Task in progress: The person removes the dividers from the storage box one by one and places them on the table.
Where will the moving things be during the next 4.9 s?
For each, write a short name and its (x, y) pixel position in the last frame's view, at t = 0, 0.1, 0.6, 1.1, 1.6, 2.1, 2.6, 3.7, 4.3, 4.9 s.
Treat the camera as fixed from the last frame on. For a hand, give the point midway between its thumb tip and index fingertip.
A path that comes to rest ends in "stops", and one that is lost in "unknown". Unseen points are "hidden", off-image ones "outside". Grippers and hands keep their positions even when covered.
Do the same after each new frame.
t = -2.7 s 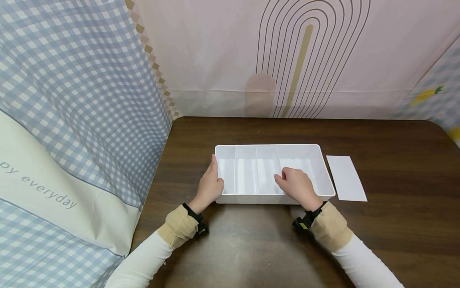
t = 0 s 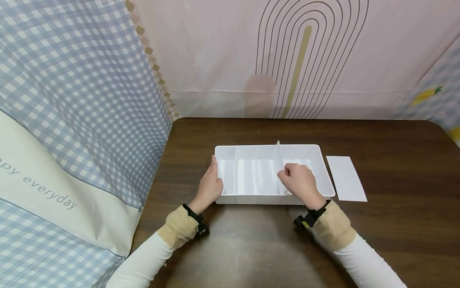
white plastic divider: (280, 166) (280, 166) (280, 165) (280, 165) (281, 164) (282, 163) (282, 162) (287, 161) (290, 160) (299, 159)
right hand: (289, 176) (289, 176) (290, 175) (290, 174) (291, 172) (292, 171) (294, 171) (299, 169) (304, 168) (313, 167)

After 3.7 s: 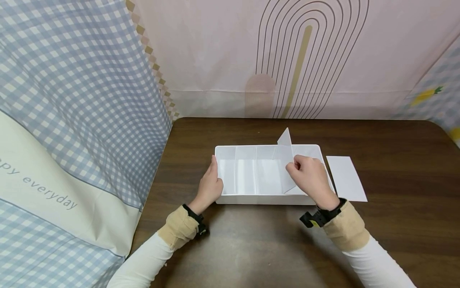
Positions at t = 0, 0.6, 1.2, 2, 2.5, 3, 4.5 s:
white plastic divider: (287, 161) (291, 160) (299, 159) (309, 159) (314, 158) (321, 157) (341, 156)
right hand: (299, 169) (304, 168) (314, 167) (324, 165) (328, 165) (334, 164) (354, 163)

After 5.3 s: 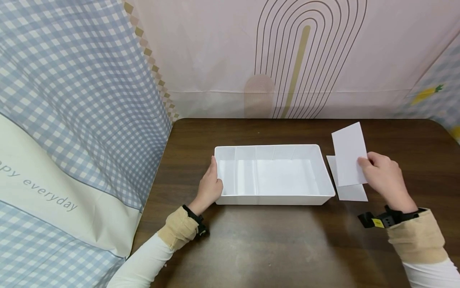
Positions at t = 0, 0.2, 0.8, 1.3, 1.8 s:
white plastic divider: (350, 155) (351, 155) (355, 156) (359, 158) (362, 160)
right hand: (364, 163) (365, 163) (368, 161) (372, 162) (376, 163)

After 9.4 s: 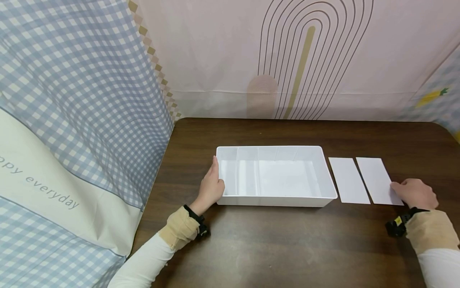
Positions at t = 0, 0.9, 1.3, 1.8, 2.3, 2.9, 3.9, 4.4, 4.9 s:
right hand: (401, 189) (396, 181) (392, 178) (385, 173) (378, 167) (371, 165) (361, 167) (357, 167) (347, 169)

